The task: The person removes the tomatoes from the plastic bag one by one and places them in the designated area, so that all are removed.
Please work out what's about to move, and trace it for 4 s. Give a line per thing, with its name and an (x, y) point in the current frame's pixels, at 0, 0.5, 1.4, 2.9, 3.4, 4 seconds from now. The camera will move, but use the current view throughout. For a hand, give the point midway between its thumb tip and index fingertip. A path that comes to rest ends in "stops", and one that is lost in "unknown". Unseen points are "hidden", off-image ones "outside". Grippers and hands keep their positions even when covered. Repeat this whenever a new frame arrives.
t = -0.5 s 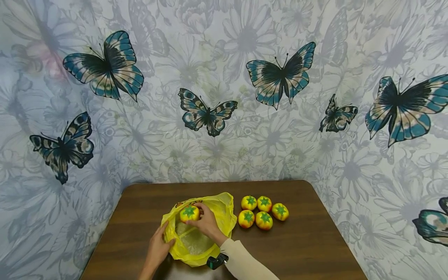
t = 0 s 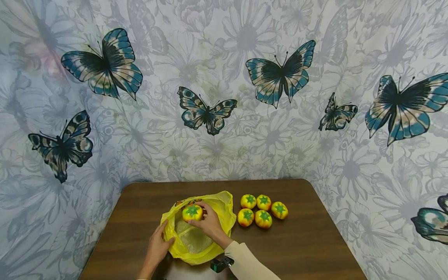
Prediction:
yellow-red tomato with green top: (193, 213) (200, 214) (219, 212) (257, 209) (267, 211) (280, 215)
right hand: (191, 213) (198, 214) (218, 212) (258, 209) (269, 211) (282, 216)

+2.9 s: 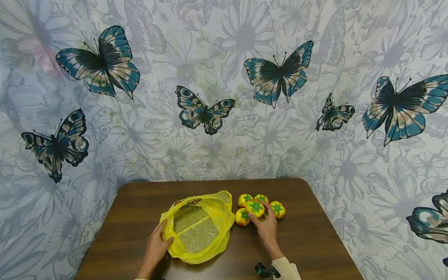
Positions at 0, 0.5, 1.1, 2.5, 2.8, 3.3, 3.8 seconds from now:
yellow-red tomato with green top: (255, 208) (265, 211) (277, 215) (279, 222) stops
right hand: (255, 209) (267, 211) (279, 216) (281, 222) (281, 222) (281, 223) (284, 220)

